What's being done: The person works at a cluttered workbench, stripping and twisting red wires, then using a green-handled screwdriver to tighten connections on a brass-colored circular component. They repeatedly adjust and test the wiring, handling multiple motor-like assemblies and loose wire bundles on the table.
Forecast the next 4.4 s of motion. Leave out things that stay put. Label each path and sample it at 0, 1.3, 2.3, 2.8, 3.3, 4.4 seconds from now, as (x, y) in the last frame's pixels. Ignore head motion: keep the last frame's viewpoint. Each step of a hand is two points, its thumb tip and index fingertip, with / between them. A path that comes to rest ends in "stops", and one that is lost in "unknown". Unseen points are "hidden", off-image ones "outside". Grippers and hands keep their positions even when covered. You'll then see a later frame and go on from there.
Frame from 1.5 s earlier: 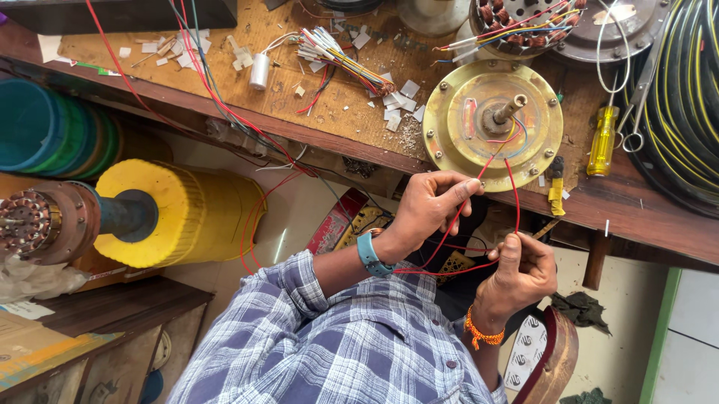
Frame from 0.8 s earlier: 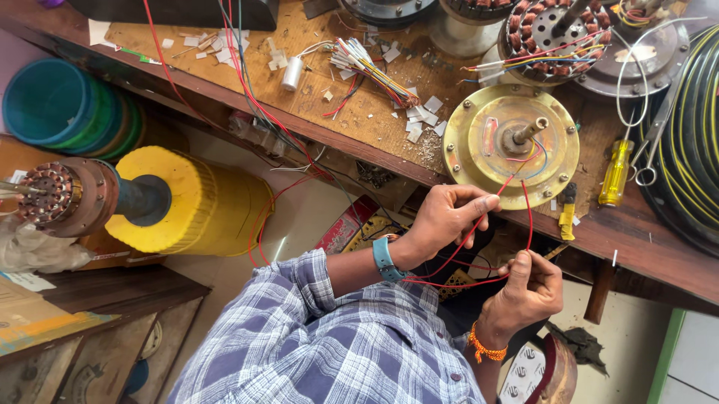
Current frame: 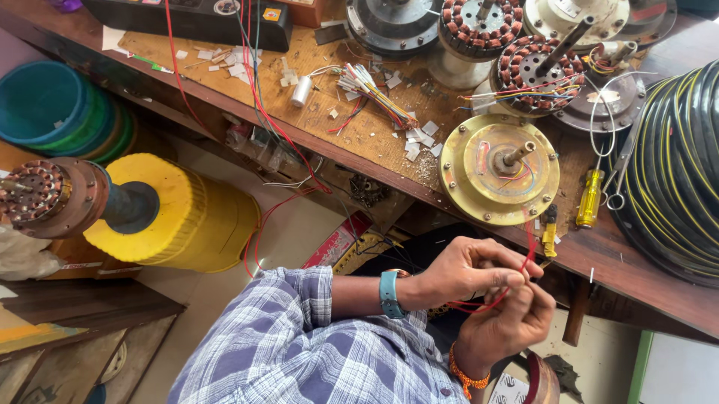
red test lead wire: (492, 301) (451, 261) (450, 257) (450, 257) (459, 276) (472, 331)
red test lead wire: (500, 301) (536, 325) (503, 269) (504, 268) (527, 251) (500, 344)
left hand: (513, 277)/(522, 272) (468, 208)/(480, 217) (467, 210)/(480, 218) (468, 210)/(480, 219) (486, 242)/(497, 242) (288, 66)/(290, 55)
right hand: (524, 283)/(521, 284) (611, 317)/(619, 310) (533, 233)/(541, 227) (533, 233)/(539, 228) (524, 261)/(545, 257) (555, 331)/(546, 328)

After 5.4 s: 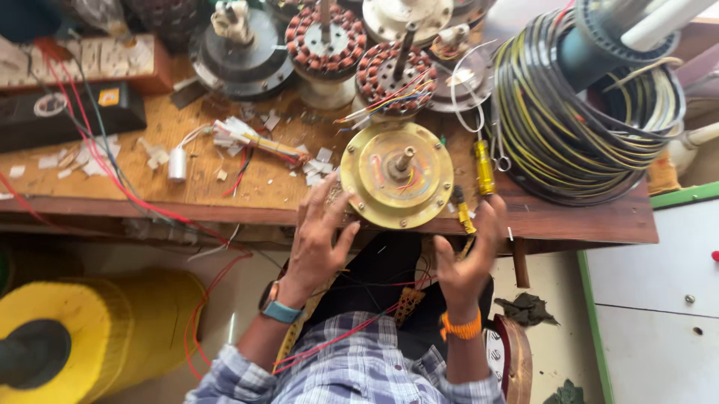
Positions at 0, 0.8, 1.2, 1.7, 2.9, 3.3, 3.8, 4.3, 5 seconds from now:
left hand: (356, 222)/(350, 189) (364, 182)/(353, 153) (361, 180)/(351, 151) (362, 180)/(351, 151) (360, 186)/(353, 159) (261, 107)/(259, 103) (261, 99)/(257, 105) (257, 102)/(256, 102) outside
right hand: (437, 237)/(486, 206) (432, 171)/(415, 158) (428, 168)/(414, 157) (417, 165)/(414, 144) (418, 168)/(413, 153) stops

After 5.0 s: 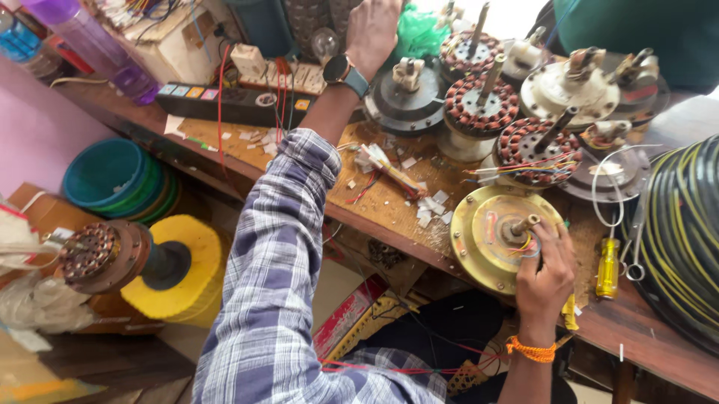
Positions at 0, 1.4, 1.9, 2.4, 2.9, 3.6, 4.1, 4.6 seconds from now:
small white insulation piece: hidden hidden hidden hidden hidden (505, 198) (520, 185) (507, 187)
left hand: (390, 18)/(395, 11) (384, 3)/(384, 3) (386, 0)/outside (408, 83)/(406, 77) (469, 192)/(472, 193) (495, 200)/(500, 198) (510, 192)/(503, 186) (501, 194)/(494, 188)

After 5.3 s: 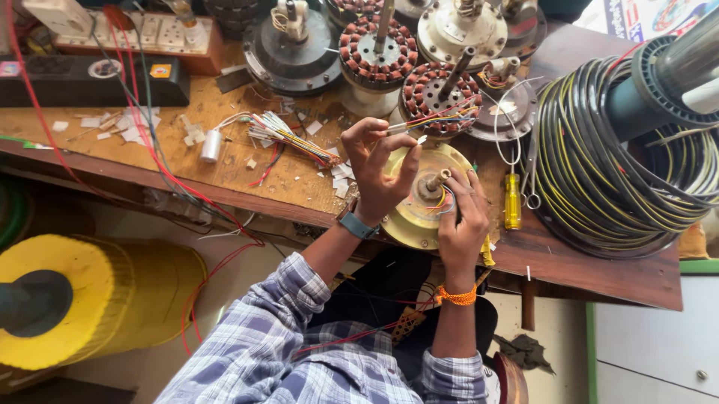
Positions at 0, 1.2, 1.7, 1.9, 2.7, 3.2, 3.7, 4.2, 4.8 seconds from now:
brass-colored round motor housing: (427, 195) (424, 193) (409, 187) (407, 192) (451, 196) (436, 201) (440, 198) (440, 201) (437, 203)
small white insulation piece: (421, 139) (320, 147) (338, 219) (346, 250) hidden hidden hidden (356, 238) hidden
left hand: (414, 148)/(407, 142) (314, 142)/(314, 145) (335, 209)/(331, 210) (340, 248)/(336, 245) (354, 166)/(350, 158) (346, 237)/(338, 228) (350, 241)/(342, 234) (352, 241)/(347, 237) (354, 160)/(350, 166)
right hand: (449, 195)/(445, 176) (452, 197)/(449, 177) (434, 200)/(452, 157) (430, 182)/(425, 162) (501, 189)/(480, 191) (466, 186)/(454, 189) stops

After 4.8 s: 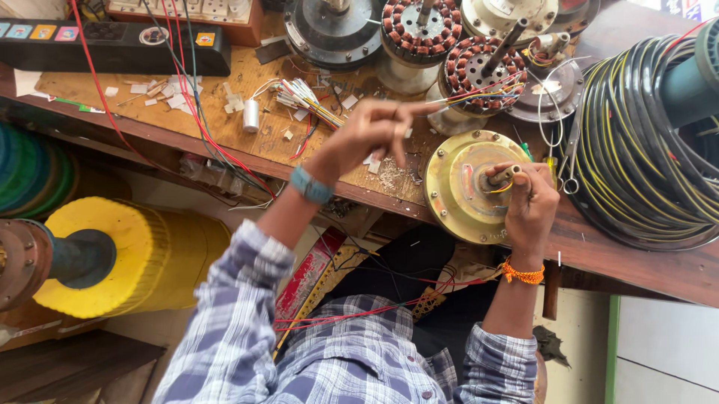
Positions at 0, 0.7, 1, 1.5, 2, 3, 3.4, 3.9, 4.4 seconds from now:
brass-colored round motor housing: (479, 186) (475, 186) (462, 183) (456, 188) (461, 189) (462, 190) (464, 185) (483, 187) (475, 187)
left hand: (398, 136)/(393, 142) (409, 70)/(416, 77) (386, 89)/(395, 88) (393, 96)/(402, 98) (395, 93)/(405, 91) (401, 81)/(416, 77) (406, 110)/(421, 110) (482, 162)/(481, 151) (485, 168)/(481, 157)
right hand: (514, 172)/(498, 169) (509, 171)/(494, 169) (504, 169)/(490, 168) (500, 174)/(484, 173) (505, 174)/(486, 170) (501, 177)/(485, 175) (506, 174)/(492, 172) (518, 175)/(497, 172) (544, 179)/(530, 147)

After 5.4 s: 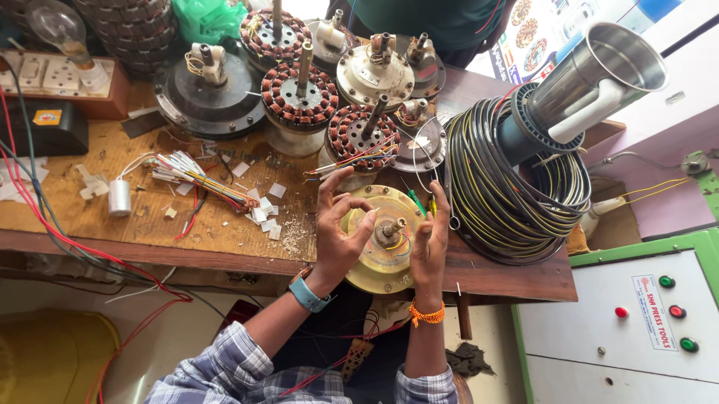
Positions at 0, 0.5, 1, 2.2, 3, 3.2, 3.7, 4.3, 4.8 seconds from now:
left hand: (372, 214)/(371, 208) (382, 223)/(380, 218) (382, 221)/(378, 215) (374, 217)/(370, 211) (381, 223)/(379, 216) (374, 228)/(370, 216) (376, 224)/(375, 214) (299, 160)/(309, 155) (306, 160)/(314, 158)
right hand: (428, 227)/(436, 183) (409, 238)/(424, 191) (414, 238)/(446, 189) (430, 237)/(470, 196) (435, 234)/(433, 194) (420, 231)/(420, 189) stops

